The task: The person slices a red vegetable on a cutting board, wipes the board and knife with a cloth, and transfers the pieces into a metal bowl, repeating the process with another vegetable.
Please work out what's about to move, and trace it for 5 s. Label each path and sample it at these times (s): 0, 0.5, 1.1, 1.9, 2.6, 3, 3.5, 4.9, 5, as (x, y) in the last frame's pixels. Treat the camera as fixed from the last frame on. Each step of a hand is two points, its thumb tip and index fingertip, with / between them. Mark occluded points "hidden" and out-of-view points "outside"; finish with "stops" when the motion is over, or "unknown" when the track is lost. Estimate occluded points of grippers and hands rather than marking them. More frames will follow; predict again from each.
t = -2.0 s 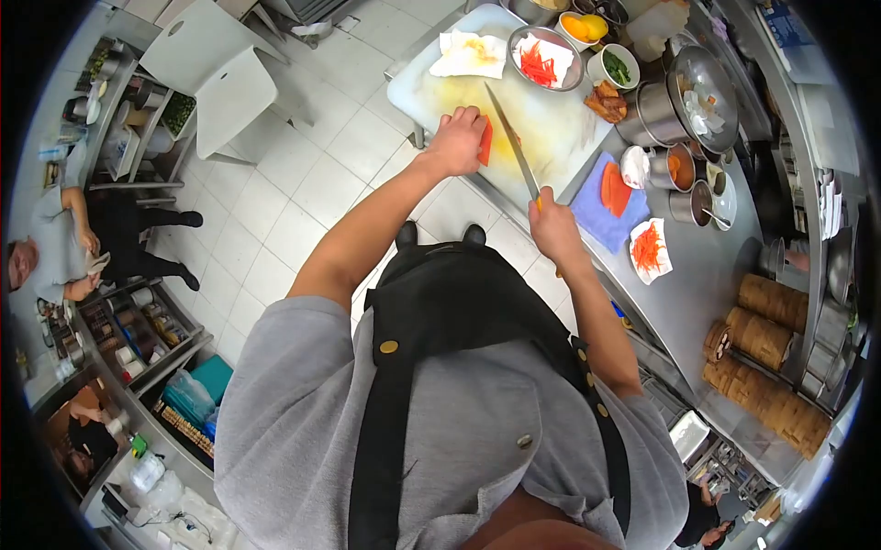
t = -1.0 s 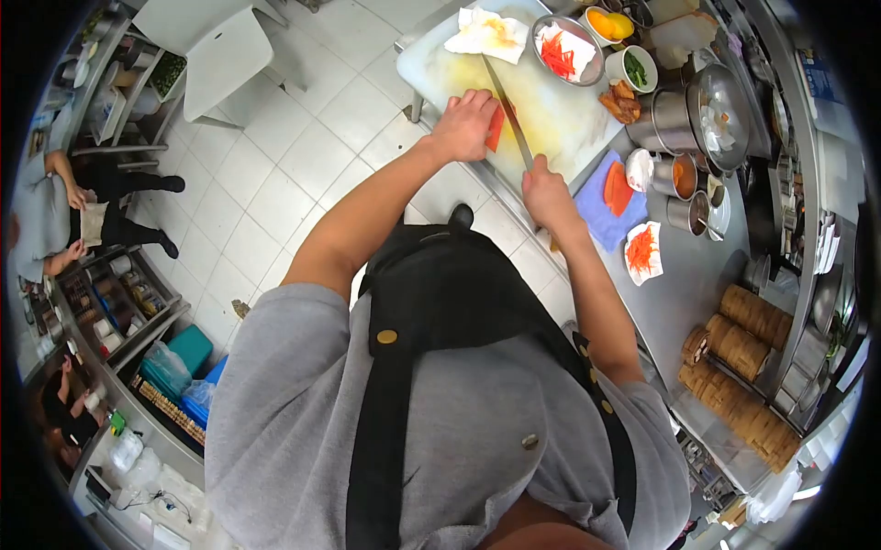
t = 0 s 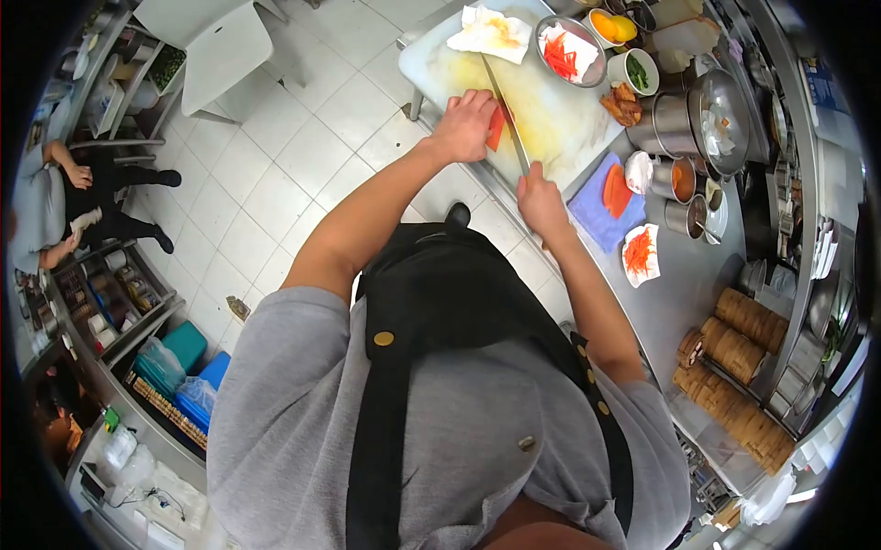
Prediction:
long knife with orange handle: (519, 146) (526, 150) (519, 143) (522, 146) (518, 145) (521, 151) (538, 155) (521, 177) (514, 164)
bunch of thin red pepper strips: hidden hidden hidden (508, 111) (508, 111) (508, 111) (530, 116) stops
right hand: (523, 176)/(535, 171) (532, 176)/(543, 171) (526, 174)/(537, 169) (532, 172)/(542, 166) (526, 170)/(538, 163) (529, 176)/(541, 169) (541, 187)/(553, 182) (524, 210)/(535, 207) (515, 200)/(528, 198)

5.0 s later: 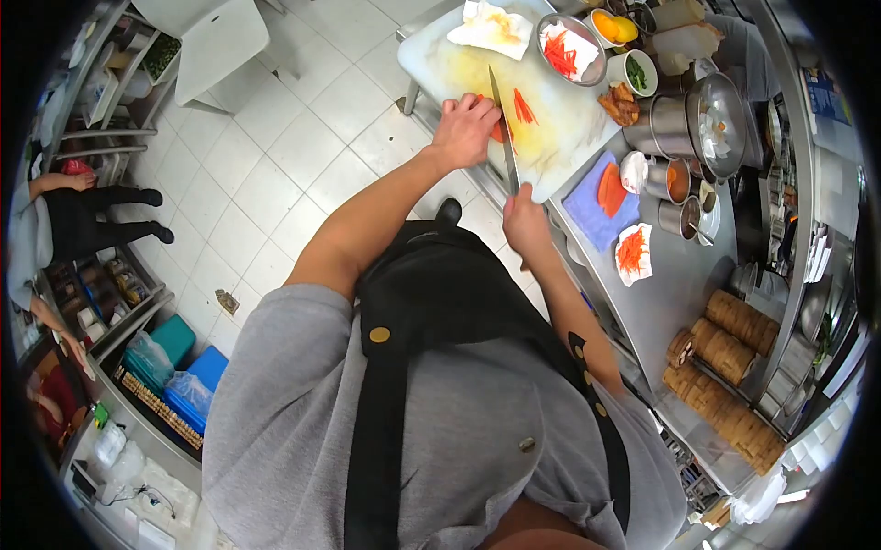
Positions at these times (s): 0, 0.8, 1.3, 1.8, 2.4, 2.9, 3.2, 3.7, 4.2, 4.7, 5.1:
long knife with orange handle: (511, 159) (512, 152) (509, 162) (536, 158) (599, 203) (564, 230) (567, 209) (540, 188) (529, 173) (509, 159) (501, 151)
red pepper piece: (496, 129) (494, 129) (494, 127) (488, 120) (489, 121) (490, 122) (488, 113) (472, 108) (484, 123) stops
left hand: (483, 128)/(497, 113) (481, 129)/(493, 116) (481, 124)/(492, 112) (491, 95)/(492, 84) (535, 114)/(555, 100) (501, 87)/(514, 79) (489, 129)/(493, 117) (465, 120)/(476, 116) (477, 120)/(487, 109) stops
right hand: (511, 196)/(524, 194) (515, 186)/(527, 181) (507, 191)/(519, 185) (534, 192)/(548, 189) (610, 252)/(623, 238) (580, 274)/(584, 271) (566, 259)/(575, 257) (545, 230)/(551, 235) (528, 207)/(541, 206) (514, 193)/(528, 192) (504, 185)/(516, 183)

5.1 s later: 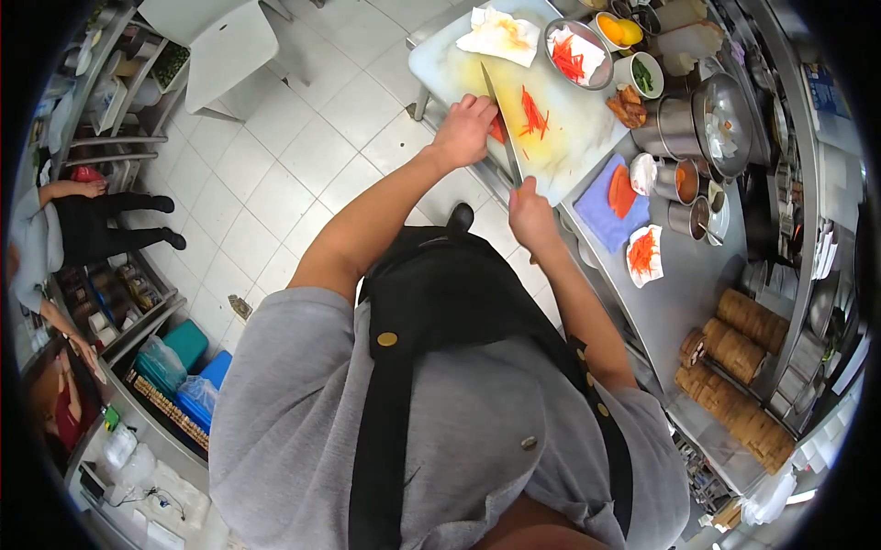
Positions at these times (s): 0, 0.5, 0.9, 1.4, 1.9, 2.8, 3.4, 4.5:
long knife with orange handle: (512, 155) (515, 154) (518, 162) (508, 161) (510, 148) (502, 151) (499, 151) (497, 138)
red pepper piece: (496, 129) (495, 129) (493, 127) (492, 125) (489, 124) (486, 122) (484, 121) (479, 118)
left hand: (484, 127)/(494, 112) (485, 129)/(492, 113) (484, 122)/(491, 109) (483, 123)/(490, 110) (479, 119)/(487, 104) (479, 118)/(484, 108) (475, 114)/(482, 105) (467, 123)/(475, 116)
right hand: (516, 189)/(528, 187) (521, 186)/(534, 182) (523, 193)/(537, 186) (509, 198)/(522, 193) (515, 178)/(528, 173) (504, 187)/(517, 183) (503, 185)/(516, 181) (501, 168)/(518, 158)

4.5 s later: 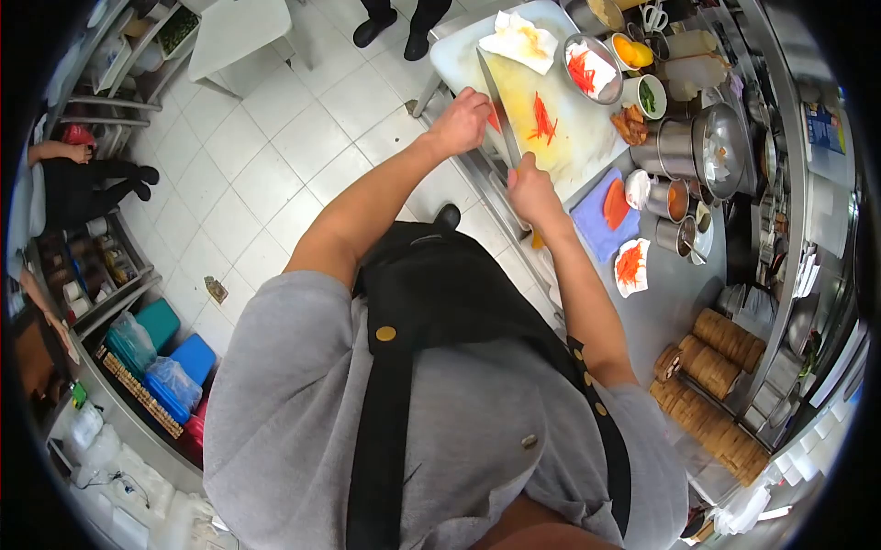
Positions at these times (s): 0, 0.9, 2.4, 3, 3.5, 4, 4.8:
long knife with orange handle: (509, 137) (501, 133) (497, 125) (496, 129) (541, 126) (576, 154) (594, 204)
left hand: (481, 120)/(489, 114) (476, 118)/(489, 111) (471, 123)/(488, 113) (474, 124)/(487, 111) (487, 130)/(499, 117) (559, 141)/(576, 133) (497, 118)/(497, 123)
right hand: (510, 167)/(526, 160) (501, 166)/(515, 163) (499, 158)/(512, 153) (496, 162)/(509, 157) (554, 166)/(564, 154) (594, 192)/(611, 179) (598, 246)/(608, 243)

